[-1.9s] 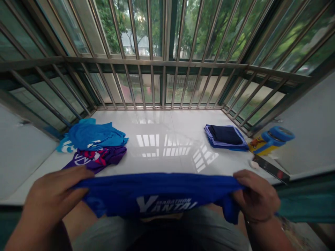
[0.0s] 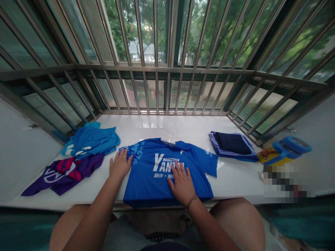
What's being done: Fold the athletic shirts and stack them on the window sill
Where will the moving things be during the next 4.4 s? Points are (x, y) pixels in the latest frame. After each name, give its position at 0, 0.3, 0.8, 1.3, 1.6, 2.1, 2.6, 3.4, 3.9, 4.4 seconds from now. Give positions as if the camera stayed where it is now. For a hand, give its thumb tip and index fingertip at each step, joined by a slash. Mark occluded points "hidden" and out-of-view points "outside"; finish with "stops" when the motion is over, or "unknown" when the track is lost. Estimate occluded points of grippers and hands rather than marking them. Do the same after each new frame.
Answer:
left hand: (130, 155)/(126, 150) (125, 157)/(119, 153) (130, 160)/(126, 154) (116, 166)/(118, 159) (126, 172)/(124, 164) (181, 158)/(181, 150) (181, 156)/(181, 148) (179, 154)/(180, 148) (189, 153)/(189, 148) (188, 154)/(188, 155)
right hand: (168, 178)/(170, 165) (164, 188)/(165, 172) (191, 159)/(195, 151) (192, 159)/(197, 152) (193, 160)/(198, 153) (207, 162)/(210, 157) (213, 158)/(215, 162) (204, 166)/(202, 166) (202, 178)/(201, 179) (199, 180)/(199, 174)

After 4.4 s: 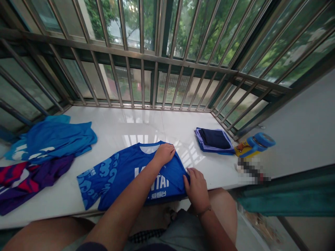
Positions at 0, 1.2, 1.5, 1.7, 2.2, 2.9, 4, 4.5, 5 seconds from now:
left hand: (175, 150)/(175, 152) (173, 149)/(176, 148) (159, 146)/(165, 143) (146, 158)/(150, 154) (127, 173)/(130, 167) (176, 150)/(174, 149) (178, 150)/(179, 151) (174, 146)/(177, 147) (93, 174)/(83, 174)
right hand: (185, 176)/(185, 170) (171, 169)/(172, 158) (167, 162)/(171, 152) (167, 162)/(171, 152) (171, 158)/(174, 149) (176, 159)/(178, 152) (175, 164)/(178, 153) (173, 161)/(176, 151) (173, 158)/(176, 149)

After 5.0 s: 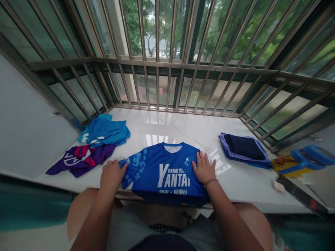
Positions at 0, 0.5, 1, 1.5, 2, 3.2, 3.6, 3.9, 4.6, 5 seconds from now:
left hand: (127, 162)/(120, 161) (137, 163)/(137, 163) (129, 191)/(138, 180) (142, 168)/(147, 167) (155, 152)/(156, 153) (149, 150)/(148, 149) (141, 169)/(146, 165) (148, 171)/(151, 161) (145, 150)/(143, 150) (146, 147)/(143, 148)
right hand: (194, 160)/(198, 153) (150, 173)/(151, 160) (156, 173)/(153, 162) (155, 172)/(152, 163) (156, 173)/(153, 161) (155, 172)/(152, 168) (155, 172)/(153, 168) (156, 171)/(153, 168) (197, 155)/(198, 153) (196, 153)/(197, 154)

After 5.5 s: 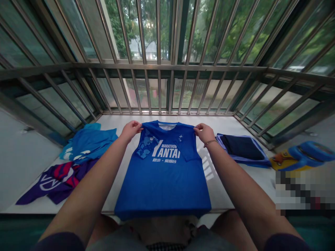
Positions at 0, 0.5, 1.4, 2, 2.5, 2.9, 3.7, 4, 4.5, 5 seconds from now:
royal blue Yantai marathon shirt: (165, 167) (165, 179) (164, 179) (164, 180) (167, 174) (168, 186) (169, 186) (169, 186) (168, 185) (170, 166)
left hand: (144, 124)/(139, 127) (129, 174)/(128, 177) (140, 148)/(140, 146) (145, 153)/(148, 149) (142, 140)/(141, 139) (133, 174)/(136, 172) (141, 190)/(142, 186) (138, 188)/(138, 189) (138, 165)/(139, 161) (141, 145)/(140, 145)
right hand: (194, 130)/(195, 131) (206, 183)/(201, 182) (197, 152)/(196, 151) (193, 155)/(191, 151) (195, 141)/(192, 140) (207, 168)/(203, 167) (207, 189)/(203, 187) (207, 188)/(204, 188) (201, 168)/(196, 160) (201, 147)/(200, 146)

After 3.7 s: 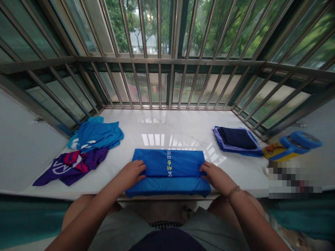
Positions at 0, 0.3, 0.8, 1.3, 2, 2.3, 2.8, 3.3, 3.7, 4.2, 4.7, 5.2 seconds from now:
royal blue Yantai marathon shirt: (169, 172) (169, 171) (168, 171) (170, 155) (171, 160) (171, 160) (171, 160) (171, 159) (171, 160) (185, 164) (177, 164) (176, 165)
left hand: (144, 175)/(145, 172) (141, 173)/(141, 174) (140, 154)/(141, 151) (143, 136)/(141, 136) (135, 160)/(139, 160) (136, 170)/(139, 170) (160, 160)/(161, 151) (144, 151)/(143, 143) (138, 151)/(138, 149) (152, 151)/(155, 155) (164, 154)/(160, 156) (161, 164)/(160, 164)
right hand: (203, 174)/(200, 172) (203, 173)/(201, 173) (198, 157)/(194, 150) (199, 137)/(198, 137) (206, 161)/(203, 161) (206, 172)/(204, 172) (173, 158)/(174, 149) (199, 156)/(203, 149) (202, 164)/(206, 168) (204, 150)/(205, 147) (164, 173)/(160, 170) (172, 186)/(172, 170)

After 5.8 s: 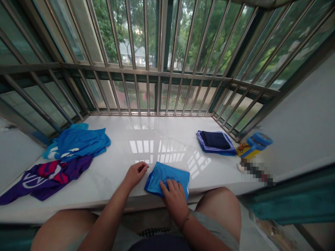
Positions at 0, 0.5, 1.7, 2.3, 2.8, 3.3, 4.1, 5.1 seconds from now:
royal blue Yantai marathon shirt: (167, 180) (170, 179) (215, 139) stops
purple athletic shirt: (50, 176) (50, 176) (50, 176) (50, 176) (84, 184) (141, 215) (132, 200) (157, 149)
left hand: (149, 166)/(148, 169) (157, 195)/(163, 190) (201, 158)/(202, 150) (111, 149)/(110, 146) (109, 178)/(111, 176) (118, 198)/(123, 193) (89, 185)/(80, 202) (89, 147)/(100, 137)
right hand: (163, 191)/(160, 182) (172, 195)/(167, 189) (228, 150)/(224, 144) (194, 173)/(193, 168) (194, 173)/(193, 167) (160, 211)/(157, 205) (186, 173)/(184, 176) (201, 186)/(194, 180)

